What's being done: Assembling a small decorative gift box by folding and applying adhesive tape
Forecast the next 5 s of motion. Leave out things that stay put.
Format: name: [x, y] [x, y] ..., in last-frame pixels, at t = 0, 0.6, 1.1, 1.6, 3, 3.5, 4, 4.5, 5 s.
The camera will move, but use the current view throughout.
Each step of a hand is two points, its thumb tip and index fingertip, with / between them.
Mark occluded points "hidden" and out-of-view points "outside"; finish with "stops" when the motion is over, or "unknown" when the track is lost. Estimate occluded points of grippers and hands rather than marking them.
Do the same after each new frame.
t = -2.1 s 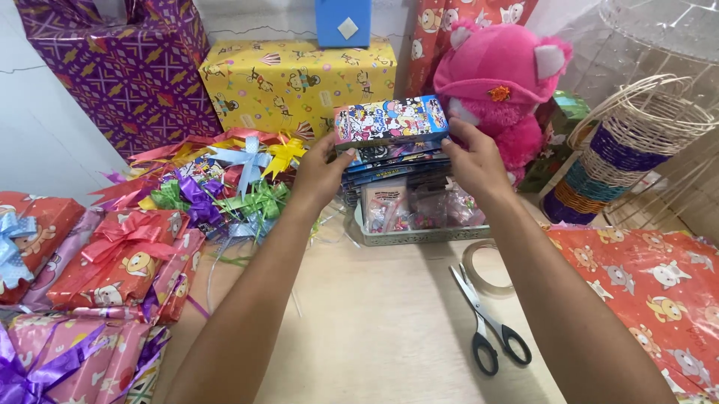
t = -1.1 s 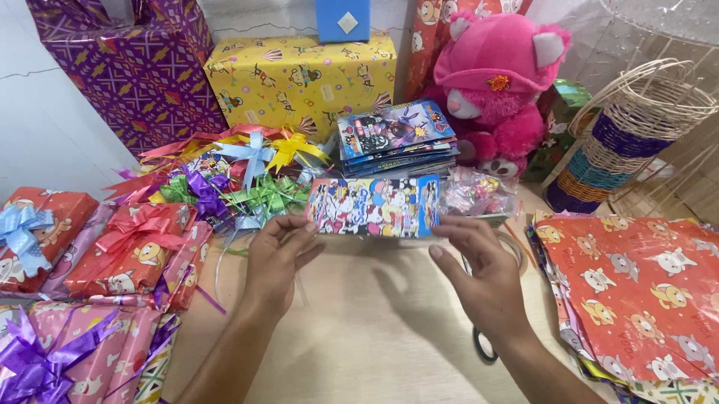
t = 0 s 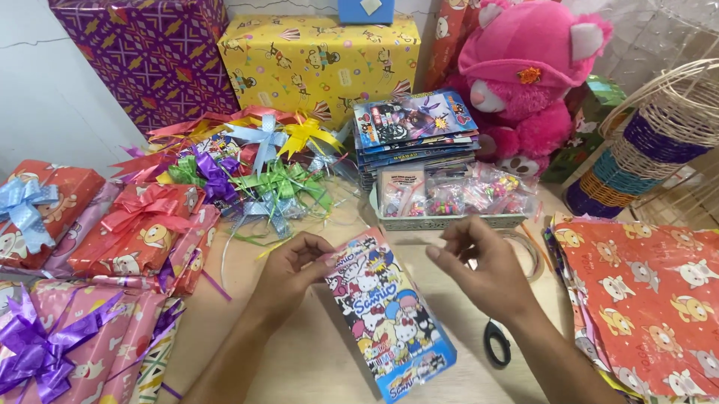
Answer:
Sanrio cartoon gift box: [386, 314] [413, 319] [406, 306] [415, 297] [415, 298] [410, 302] [403, 290] [405, 304] [405, 302]
left hand: [334, 264]/[330, 256] [366, 272]/[355, 242] [370, 290]/[348, 247] [369, 320]/[362, 294] [373, 318]/[376, 299] [379, 313]/[383, 276] [372, 304]/[380, 279] [374, 304]/[380, 281] [382, 316]/[387, 300]
right hand: [431, 251]/[445, 243] [414, 275]/[421, 243] [431, 281]/[442, 239] [439, 315]/[464, 281] [464, 317]/[448, 264] [447, 343]/[445, 260] [454, 315]/[427, 281] [439, 306]/[458, 271] [428, 323]/[432, 287]

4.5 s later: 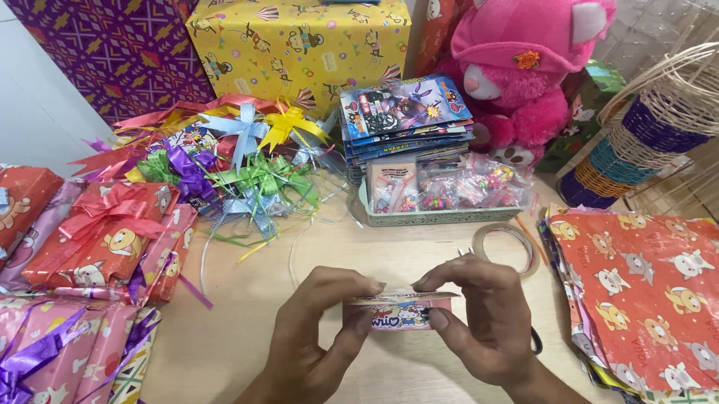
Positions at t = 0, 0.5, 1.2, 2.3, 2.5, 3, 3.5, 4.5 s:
Sanrio cartoon gift box: [399, 312] [398, 308] [387, 329] [390, 330] stops
roll of clear tape: [506, 249] [506, 249] [506, 249] [505, 246] [503, 244] [443, 252] [384, 279] [367, 287]
left hand: [365, 314]/[371, 290] [374, 326]/[379, 310] [355, 271]/[358, 252] [361, 275]/[356, 254] [365, 281]/[362, 258] [373, 287]/[365, 254] [378, 315]/[358, 234] [333, 278]/[361, 253]
right hand: [435, 313]/[457, 276] [423, 329]/[427, 292] [404, 264]/[399, 256] [486, 255]/[505, 251] [489, 255]/[501, 269] [440, 278]/[448, 277] [403, 327]/[402, 315] [400, 324]/[393, 306]

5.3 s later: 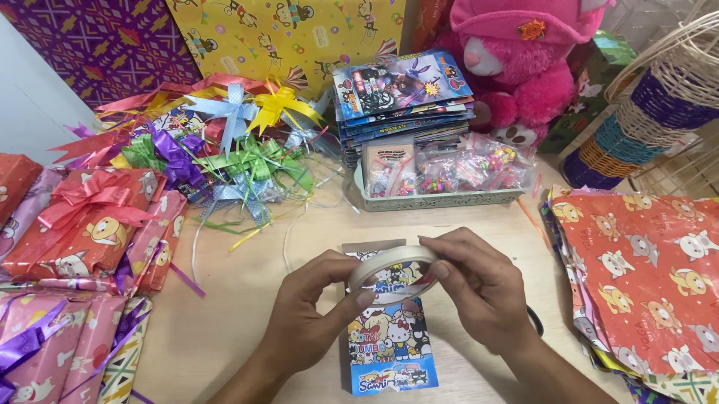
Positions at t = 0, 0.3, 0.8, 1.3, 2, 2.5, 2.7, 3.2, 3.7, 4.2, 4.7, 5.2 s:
roll of clear tape: [393, 274] [390, 266] [396, 262] [406, 289] [388, 269] [404, 277] [403, 286] [393, 284] [388, 281] [375, 274] stops
left hand: [370, 293]/[370, 278] [358, 281]/[362, 259] [359, 285]/[360, 266] [379, 303]/[380, 272] [347, 286]/[342, 265] [372, 293]/[367, 271] [380, 303]/[377, 271] [371, 298]/[370, 274] [361, 288]/[359, 260] [395, 323]/[348, 222] [390, 317]/[340, 220] [381, 304]/[352, 235]
right hand: [435, 264]/[420, 242] [429, 266]/[419, 235] [440, 270]/[437, 249] [419, 297]/[417, 265] [423, 284]/[423, 259] [428, 286]/[425, 259] [414, 294]/[411, 268] [414, 294]/[411, 265] [417, 294]/[413, 269] [385, 310]/[403, 291] [393, 329]/[383, 304] [402, 301]/[389, 299]

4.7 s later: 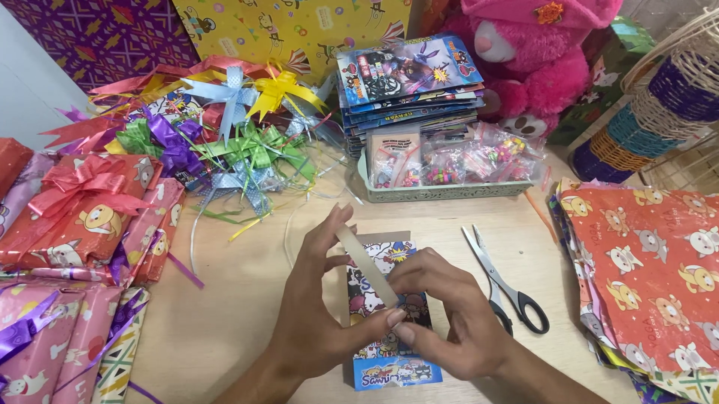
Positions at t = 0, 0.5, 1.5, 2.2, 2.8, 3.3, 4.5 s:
roll of clear tape: [370, 268] [375, 268] [376, 267] [388, 275] [383, 269] [382, 265] [389, 269]
left hand: [395, 313]/[344, 212] [385, 299]/[357, 228] [395, 310]/[355, 215] [373, 288]/[374, 263] [392, 305]/[390, 282] [391, 304]/[387, 279] [395, 312]/[393, 284]
right hand: [399, 327]/[388, 300] [408, 297]/[394, 295] [405, 302]/[397, 290] [424, 281]/[407, 261] [425, 279]/[410, 260] [427, 278]/[425, 258] [432, 279]/[426, 271]

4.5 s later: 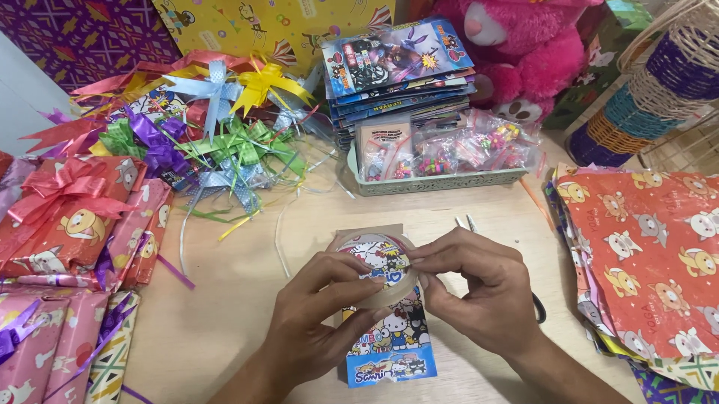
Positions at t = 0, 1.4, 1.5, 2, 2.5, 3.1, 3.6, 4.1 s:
roll of clear tape: [376, 267] [363, 258] [363, 259] [362, 260] [366, 267] [382, 288] [380, 295] [385, 281]
left hand: [384, 311]/[380, 283] [378, 298]/[370, 278] [376, 296]/[377, 275] [380, 297]/[386, 286] [382, 307]/[385, 288] [381, 310]/[380, 273] [357, 295]/[368, 261] [389, 331]/[349, 217]
right hand: [421, 276]/[414, 268] [413, 269]/[416, 262] [415, 268]/[415, 259] [415, 270]/[414, 270] [420, 275]/[424, 283] [432, 297]/[434, 307] [438, 301]/[435, 288] [394, 327]/[408, 291]

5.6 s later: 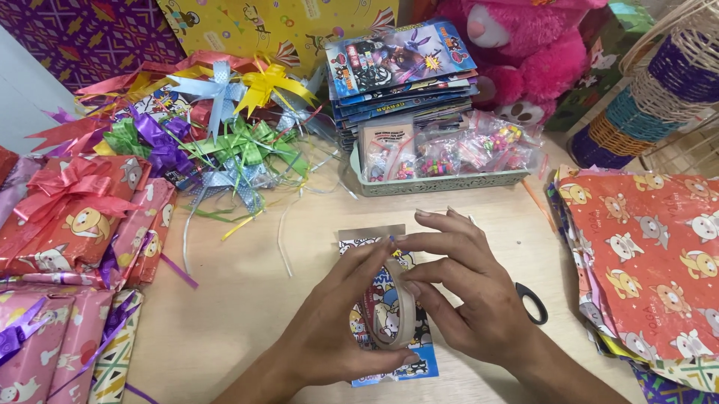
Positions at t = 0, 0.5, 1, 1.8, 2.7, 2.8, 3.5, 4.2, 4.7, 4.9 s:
roll of clear tape: [389, 305] [392, 310] [387, 304] [397, 321] [398, 334] [400, 336] [398, 340] [383, 327] [368, 310] [366, 309]
black-handled scissors: [526, 300] [526, 300] [526, 300] [526, 300] [526, 300] [526, 300] [526, 300] [526, 300] [496, 280] [496, 280]
left hand: [412, 361]/[392, 239] [418, 372]/[397, 246] [415, 365]/[394, 246] [423, 382]/[406, 261] [419, 396]/[415, 280] [417, 399]/[418, 283] [412, 401]/[415, 280] [394, 385]/[388, 254] [380, 365]/[374, 244] [383, 363]/[374, 244]
right hand: [412, 283]/[404, 280] [418, 288]/[410, 282] [425, 311]/[414, 301] [418, 282]/[417, 276] [428, 282]/[429, 277] [423, 278]/[424, 267] [415, 277]/[412, 264] [439, 266]/[439, 238] [499, 320]/[534, 324] [506, 319]/[529, 317]

